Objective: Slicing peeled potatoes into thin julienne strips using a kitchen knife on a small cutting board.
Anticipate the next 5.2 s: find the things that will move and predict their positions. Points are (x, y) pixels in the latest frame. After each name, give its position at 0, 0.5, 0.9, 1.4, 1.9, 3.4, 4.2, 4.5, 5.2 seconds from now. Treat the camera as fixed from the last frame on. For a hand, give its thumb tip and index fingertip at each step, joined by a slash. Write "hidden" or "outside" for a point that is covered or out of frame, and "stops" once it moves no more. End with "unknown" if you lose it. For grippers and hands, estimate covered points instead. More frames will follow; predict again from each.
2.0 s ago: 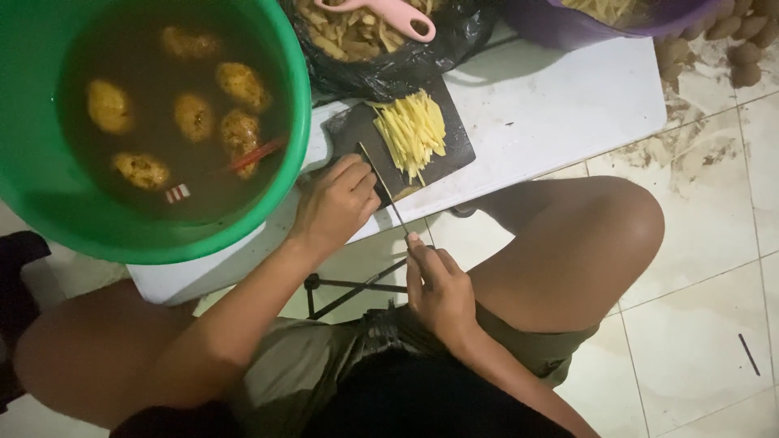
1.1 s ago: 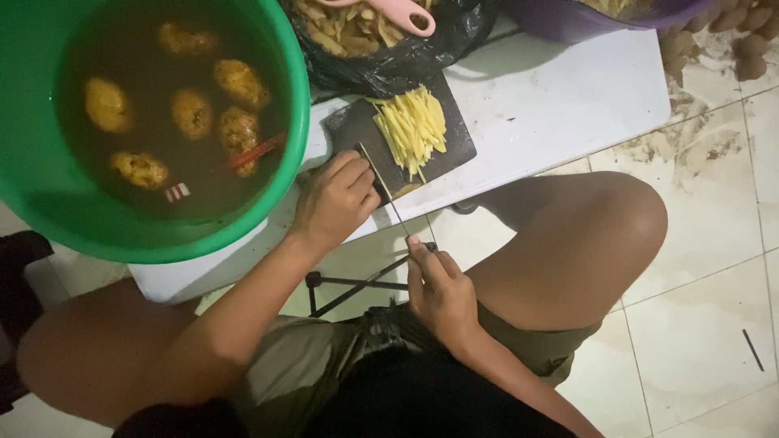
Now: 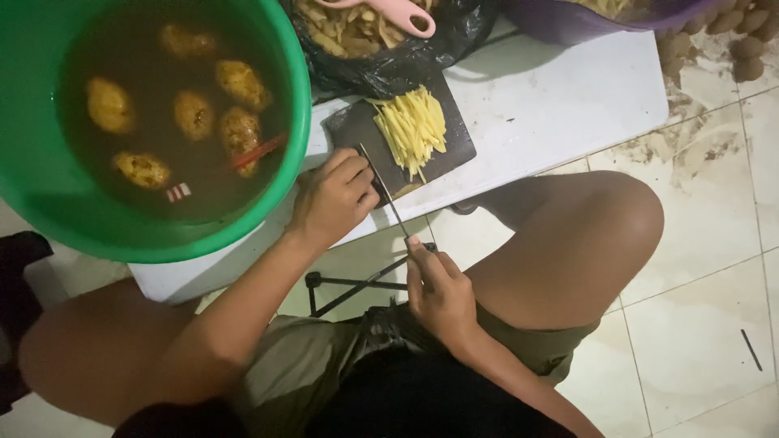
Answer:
kitchen knife: (396, 212) (400, 208) (403, 205) (396, 213) (400, 207) (410, 209) (409, 212) (411, 213) (503, 177)
left hand: (367, 176)/(369, 175) (368, 175)/(371, 170) (367, 177)/(372, 174) (366, 177)/(368, 175) (367, 175)/(370, 174) (360, 176)/(367, 171) (411, 213)/(392, 168) (402, 181)/(391, 143) (421, 130)/(434, 120)
right hand: (413, 261)/(407, 247) (413, 257)/(411, 248) (416, 254)/(414, 243) (414, 260)/(408, 244) (416, 256)/(411, 243) (424, 254)/(418, 236) (427, 249)/(418, 234) (423, 257)/(426, 229) (525, 231)/(524, 202)

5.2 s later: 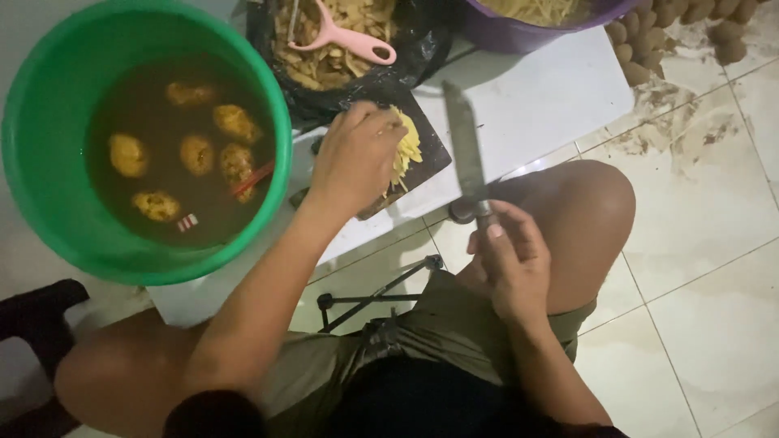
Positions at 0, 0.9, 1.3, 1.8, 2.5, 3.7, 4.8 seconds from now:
kitchen knife: (472, 180) (507, 192) (504, 194) (499, 192) (500, 194) (493, 198) (394, 211)
pile of julienned potato strips: (399, 146) (409, 159) (403, 159) (398, 142) (400, 140) (417, 147) (380, 142)
left hand: (394, 144)/(405, 134) (403, 139)/(420, 137) (438, 156)/(435, 127) (433, 166)/(447, 136) (438, 158)/(453, 152) (431, 110)/(425, 108) (334, 187)/(331, 181)
right hand: (496, 228)/(495, 202) (527, 233)/(521, 207) (527, 233)/(519, 207) (519, 234)/(514, 208) (522, 234)/(514, 206) (514, 237)/(509, 209) (413, 256)/(414, 226)

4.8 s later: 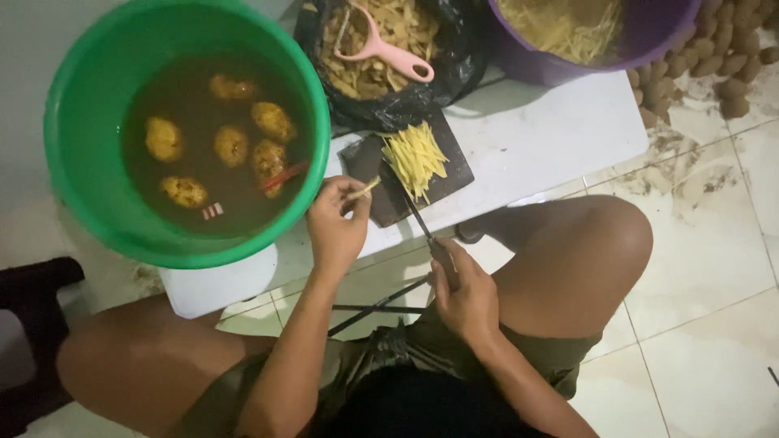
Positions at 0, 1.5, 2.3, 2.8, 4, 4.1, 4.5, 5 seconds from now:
kitchen knife: (421, 223) (443, 214) (406, 233) (404, 233) (399, 231) (398, 230) (408, 228) (401, 230)
small peeled potato slice: (363, 189) (377, 182) (376, 176) (376, 175) hidden hidden (376, 172) hidden
left hand: (365, 195)/(363, 190) (357, 178)/(376, 167) (373, 187)/(377, 182) (373, 193)/(377, 185) (380, 189)/(381, 180) stops
right hand: (437, 267)/(440, 239) (452, 258)/(458, 231) (417, 281)/(422, 258) (416, 291)/(422, 266) (407, 278)/(406, 257) (406, 274)/(406, 254) (418, 281)/(419, 266) (409, 280)/(412, 262)

